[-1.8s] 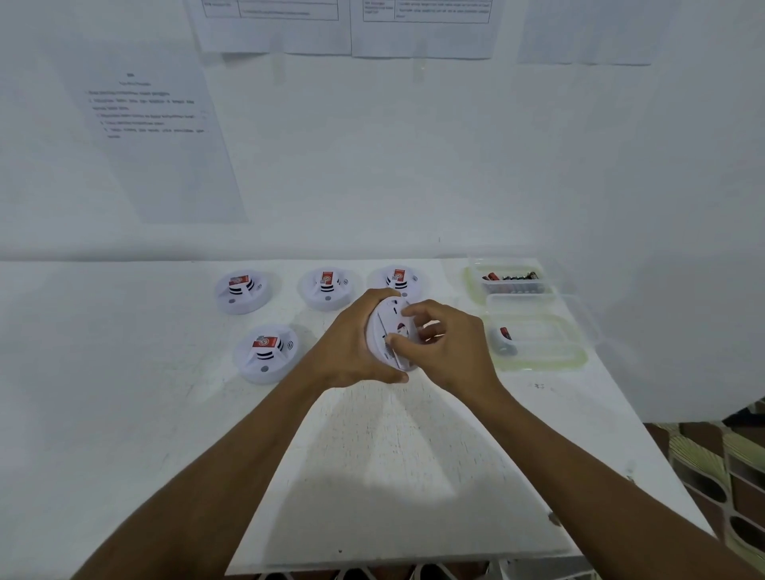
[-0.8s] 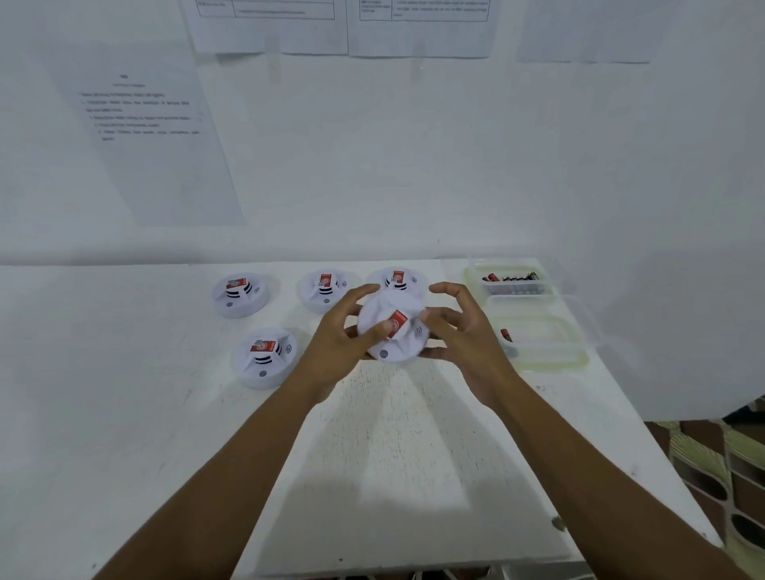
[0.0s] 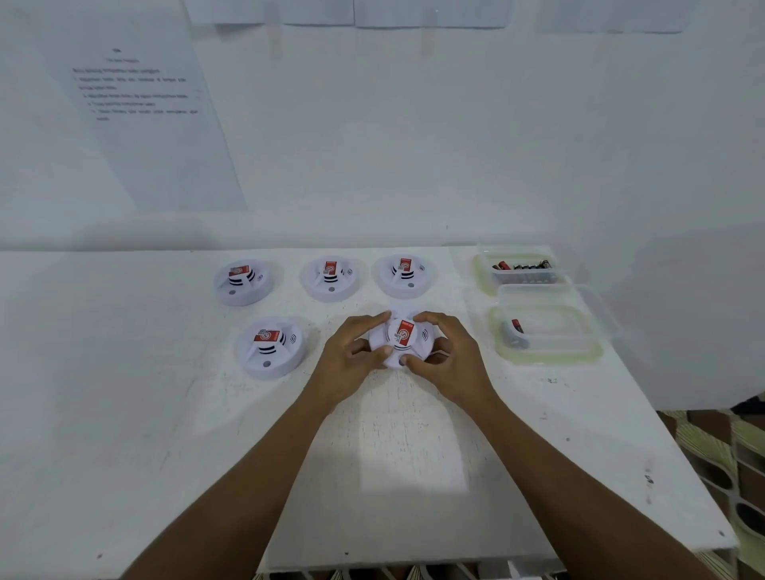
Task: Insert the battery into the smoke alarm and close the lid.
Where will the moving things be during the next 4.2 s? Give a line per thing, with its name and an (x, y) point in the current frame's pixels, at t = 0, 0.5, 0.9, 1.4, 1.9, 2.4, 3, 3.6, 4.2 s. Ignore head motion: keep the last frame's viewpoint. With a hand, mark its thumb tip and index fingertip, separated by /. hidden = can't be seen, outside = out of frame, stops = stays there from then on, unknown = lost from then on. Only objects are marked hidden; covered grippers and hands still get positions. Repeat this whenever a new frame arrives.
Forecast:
right hand: (402, 356)/(416, 317) (401, 357)/(414, 318) (403, 356)/(413, 321) (416, 347)/(418, 321) stops

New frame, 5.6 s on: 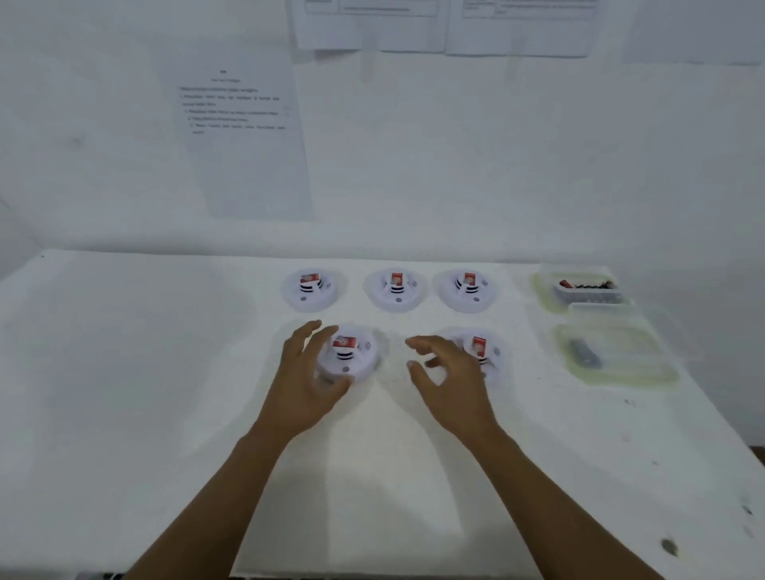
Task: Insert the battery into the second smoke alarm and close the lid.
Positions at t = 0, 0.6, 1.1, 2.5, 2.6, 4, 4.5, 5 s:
white round smoke alarm: (347, 353) (346, 339) (355, 346) (344, 341) (343, 341) (456, 345) (587, 367) (598, 360)
white smoke alarm lid: hidden hidden (366, 345) (358, 337) (358, 337) (360, 361) stops
blue and yellow battery: hidden hidden hidden hidden hidden (450, 324) (585, 343) (604, 340)
left hand: (353, 374)/(335, 329) (344, 350)/(328, 306) (365, 399)/(358, 303) (360, 386)/(344, 296) (361, 383)/(342, 297) (463, 403)/(469, 312) (603, 418)/(597, 330) (612, 406)/(594, 318)
right hand: (411, 363)/(408, 342) (372, 354)/(379, 313) (385, 359)/(385, 320) (334, 357)/(363, 292) (335, 355)/(363, 285) (445, 333)/(462, 332) (567, 348)/(599, 334) (589, 345)/(603, 316)

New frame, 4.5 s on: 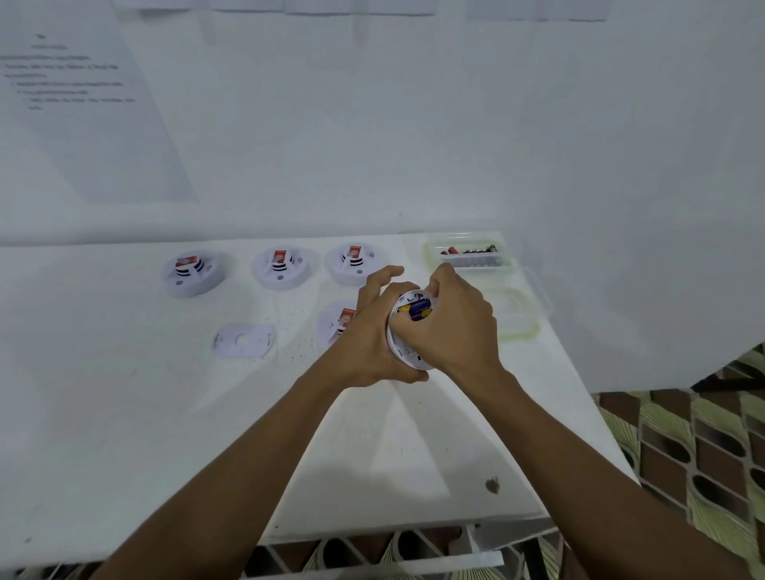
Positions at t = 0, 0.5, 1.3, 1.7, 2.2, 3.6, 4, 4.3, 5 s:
white round smoke alarm: (416, 329) (434, 322) (424, 306) (428, 302) (436, 301) (421, 267) (416, 253) (412, 251) (419, 241)
blue and yellow battery: (416, 306) (432, 301) (479, 304) (469, 308) stops
blue and yellow battery: (421, 315) (421, 315) (421, 315) (421, 315) (414, 302) (475, 312) (484, 307) stops
left hand: (433, 376)/(427, 292) (448, 363)/(434, 281) (438, 344)/(421, 277) (440, 339)/(426, 272) (451, 336)/(433, 270) (436, 305)/(417, 238) (430, 290)/(413, 224) (426, 285)/(408, 221) (435, 277)/(418, 213)
right hand: (401, 312)/(431, 296) (418, 308)/(438, 279) (473, 286)/(475, 292) (472, 279)/(468, 281) (459, 286)/(450, 285) (478, 299)/(477, 296) (461, 243)/(456, 239) (442, 257)/(441, 249) (430, 220)/(433, 214)

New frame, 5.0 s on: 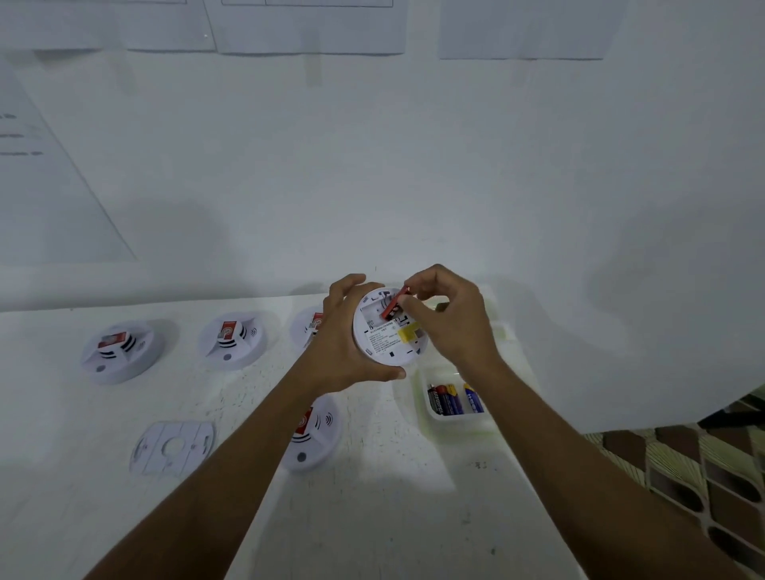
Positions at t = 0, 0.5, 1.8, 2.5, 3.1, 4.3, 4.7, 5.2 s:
white round smoke alarm: (388, 326) (386, 331) (368, 312) (386, 340) (367, 397) outside outside (93, 453)
white smoke alarm lid: (172, 448) (172, 448) (172, 448) (172, 448) (172, 448) (159, 464) (171, 458) (111, 444)
red and black battery: (394, 303) (381, 321) (369, 318) (369, 318) (369, 318) (369, 318) (369, 318) hidden
red and black battery: hidden hidden (429, 308) (381, 323) (349, 390) outside outside hidden
left hand: (408, 374)/(388, 289) (405, 375)/(385, 293) (383, 358)/(363, 276) (406, 396)/(383, 302) (392, 449)/(365, 345) outside/(20, 401) outside (102, 529)/(94, 400)
right hand: (402, 298)/(406, 292) (398, 316)/(400, 306) (426, 305)/(419, 297) (383, 325)/(382, 317) (348, 367)/(376, 312) (126, 494)/(145, 429) (160, 448)/(153, 376) (113, 430)/(106, 395)

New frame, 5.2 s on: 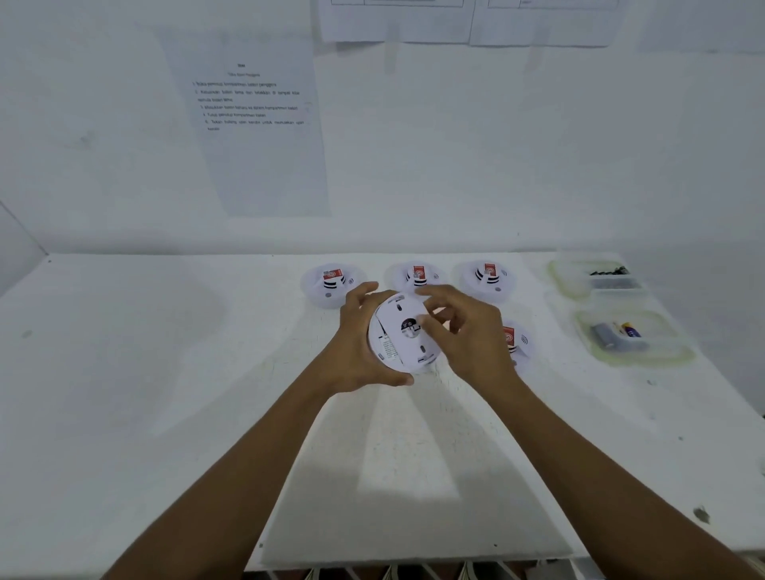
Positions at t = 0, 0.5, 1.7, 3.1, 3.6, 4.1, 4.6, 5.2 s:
white round smoke alarm: (404, 332) (411, 329) (401, 320) (385, 348) stops
left hand: (416, 384)/(401, 296) (424, 373)/(404, 297) (396, 323)/(385, 290) (372, 351)/(367, 323) stops
right hand: (421, 317)/(418, 291) (398, 338)/(413, 311) (411, 289)/(421, 272) (386, 364)/(397, 326) (386, 367)/(397, 327) (400, 350)/(399, 326) stops

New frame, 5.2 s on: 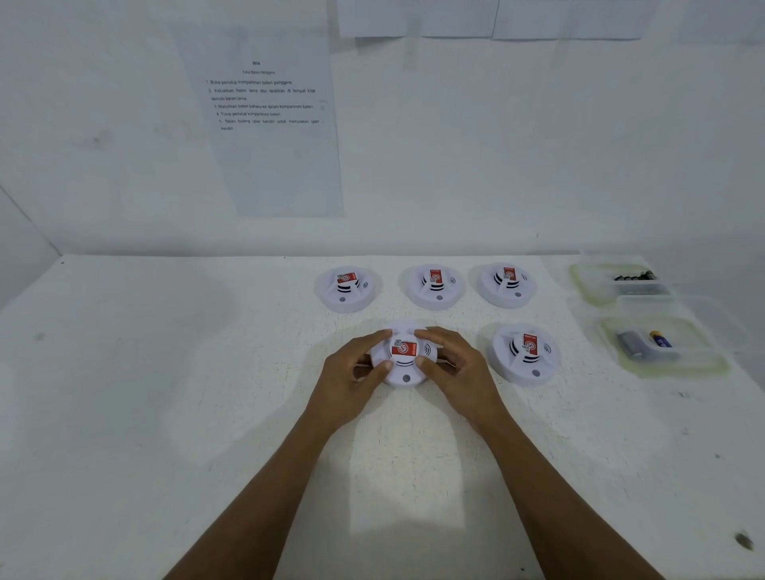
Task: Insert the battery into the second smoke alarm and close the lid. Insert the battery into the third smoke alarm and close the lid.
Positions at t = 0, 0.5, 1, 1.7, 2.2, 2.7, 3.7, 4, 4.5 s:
white round smoke alarm: (347, 287) (347, 287) (347, 287) (347, 287) (347, 287) (347, 287) (416, 274) (429, 286) (422, 286)
left hand: (391, 360)/(386, 330) (390, 363)/(387, 331) (391, 362)/(387, 331) (393, 362)/(386, 333) (393, 361)/(383, 339) (361, 314)/(345, 289) (428, 317)/(398, 243) (439, 331)/(426, 254) (431, 325)/(417, 253)
right hand: (418, 359)/(417, 333) (416, 359)/(417, 332) (417, 360)/(417, 333) (414, 365)/(414, 334) (413, 362)/(413, 337) (415, 343)/(414, 323) (441, 288)/(442, 249) (453, 306)/(457, 267) (412, 302)/(428, 259)

